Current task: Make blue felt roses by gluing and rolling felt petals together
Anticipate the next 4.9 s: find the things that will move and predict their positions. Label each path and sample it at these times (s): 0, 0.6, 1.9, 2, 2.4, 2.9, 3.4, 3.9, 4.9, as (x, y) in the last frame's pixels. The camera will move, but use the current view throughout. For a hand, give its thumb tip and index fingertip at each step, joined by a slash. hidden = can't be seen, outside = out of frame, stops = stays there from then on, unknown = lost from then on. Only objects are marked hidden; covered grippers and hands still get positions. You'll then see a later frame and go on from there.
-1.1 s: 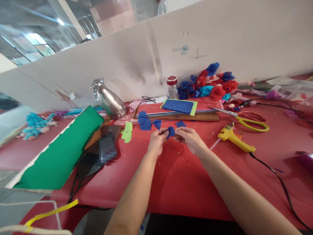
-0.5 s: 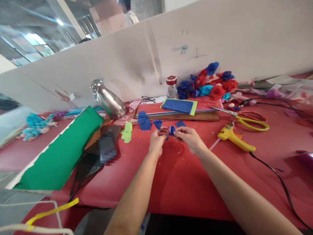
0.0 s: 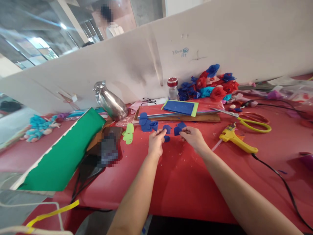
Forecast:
yellow hot glue gun: (234, 138) (234, 138) (239, 136) (245, 134) (216, 160) (211, 159) (213, 157) (214, 157) (221, 132)
blue felt petal: (177, 131) (175, 134) (189, 153) (189, 153) (190, 153) (190, 152) (190, 152) (190, 153) (175, 131)
blue felt petal: (167, 129) hidden (177, 136) stops
left hand: (169, 128)/(164, 133) (176, 133)/(171, 133) (189, 149)/(189, 149) (188, 150)/(189, 150) (187, 152)/(189, 150) (189, 152)/(189, 151) (189, 153)/(190, 151) (189, 153)/(190, 152) (174, 131)/(170, 131)
right hand: (179, 133)/(180, 133) (175, 134)/(176, 132) (243, 144)/(241, 135) (243, 145)/(242, 140) (214, 168)/(218, 170) (211, 166)/(221, 176) (211, 165)/(228, 179) (212, 163)/(221, 173) (222, 137)/(224, 135)

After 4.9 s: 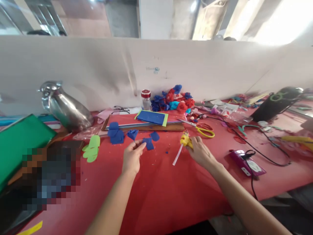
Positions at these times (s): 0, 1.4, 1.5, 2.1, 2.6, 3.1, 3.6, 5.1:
yellow hot glue gun: (186, 141) (192, 142) stops
blue felt rose: (133, 134) (153, 133) (151, 132) (152, 136) (148, 133) (149, 134) (150, 133) (145, 131)
blue felt petal: (148, 143) (165, 137) (165, 134) (164, 131) (164, 132) (163, 134) (160, 126) (157, 130)
left hand: (147, 142)/(144, 142) (153, 137)/(155, 140) (151, 136)/(154, 140) (154, 137)/(155, 139) (153, 138)/(153, 139) (152, 137)/(152, 140) (152, 137)/(152, 139) (149, 136)/(150, 137)
right hand: (187, 145)/(188, 143) (164, 133)/(163, 137) (166, 130)/(164, 133) (167, 128)/(167, 130) (166, 129)/(166, 132) (165, 131)/(166, 132) (162, 125)/(164, 126) (161, 128)/(162, 130)

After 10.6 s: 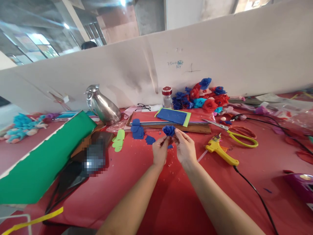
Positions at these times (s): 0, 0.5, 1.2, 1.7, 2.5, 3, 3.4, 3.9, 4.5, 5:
blue felt rose: (169, 131) (170, 131) (170, 131) (167, 130) (167, 131) (162, 129) (158, 128) (163, 129) (164, 129) (167, 131)
left hand: (170, 137)/(172, 135) (171, 138)/(172, 135) (170, 137)/(172, 136) (169, 137)/(170, 134) (168, 138)/(170, 137) (165, 136)/(166, 136) (162, 134)/(163, 135) (166, 135)/(166, 135) (167, 136)/(167, 135) (169, 138)/(170, 139)
right hand: (175, 130)/(176, 130) (176, 130)/(177, 130) (177, 132)/(176, 133) (171, 134)/(170, 133) (168, 136)/(170, 135) (163, 140)/(173, 129) (185, 132)/(184, 131) (172, 135)/(170, 132) (169, 136)/(167, 134) (169, 136)/(168, 136)

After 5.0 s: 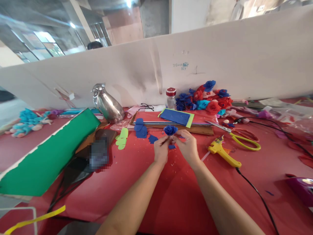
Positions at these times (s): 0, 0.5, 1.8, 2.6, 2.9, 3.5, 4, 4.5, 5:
yellow hot glue gun: (222, 149) (222, 149) (222, 149) (222, 149) (222, 149) (217, 149) (204, 133) (187, 145) (189, 144)
blue felt rose: (171, 131) (172, 132) (171, 130) (174, 128) (173, 127) (166, 126) (165, 127) (169, 127) (172, 128)
left hand: (173, 137)/(173, 139) (171, 139)/(173, 137) (173, 137)/(175, 137) (176, 139)/(174, 132) (174, 138)/(173, 131) (168, 136)/(167, 133) (166, 137)/(165, 133) (168, 137)/(167, 133) (170, 139)/(170, 134)
right hand: (172, 136)/(172, 136) (170, 138)/(170, 139) (172, 136)/(171, 135) (174, 134)/(173, 136) (172, 135)/(170, 137) (222, 157)/(221, 147) (195, 136)/(195, 136) (180, 147)/(184, 149) (181, 146)/(182, 146)

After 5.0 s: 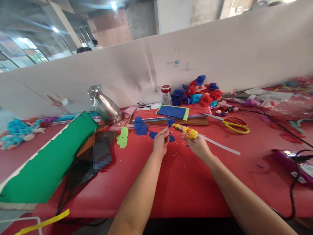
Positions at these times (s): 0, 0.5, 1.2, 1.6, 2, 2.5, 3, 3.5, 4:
yellow hot glue gun: (188, 132) (188, 132) (196, 127) (210, 131) (226, 136) stops
blue felt rose: (171, 121) (171, 122) (166, 121) (166, 120) (173, 122) (179, 122) (175, 126) (174, 125) (175, 130)
left hand: (170, 131)/(169, 128) (170, 132)/(169, 128) (167, 131)/(165, 128) (168, 130)/(167, 127) (174, 131)/(173, 131) (177, 132)/(176, 132) (175, 130)/(175, 132) (178, 133)/(176, 131) (178, 132)/(176, 132)
right hand: (181, 136)/(181, 137) (181, 135)/(182, 138) (191, 130)/(192, 132) unknown

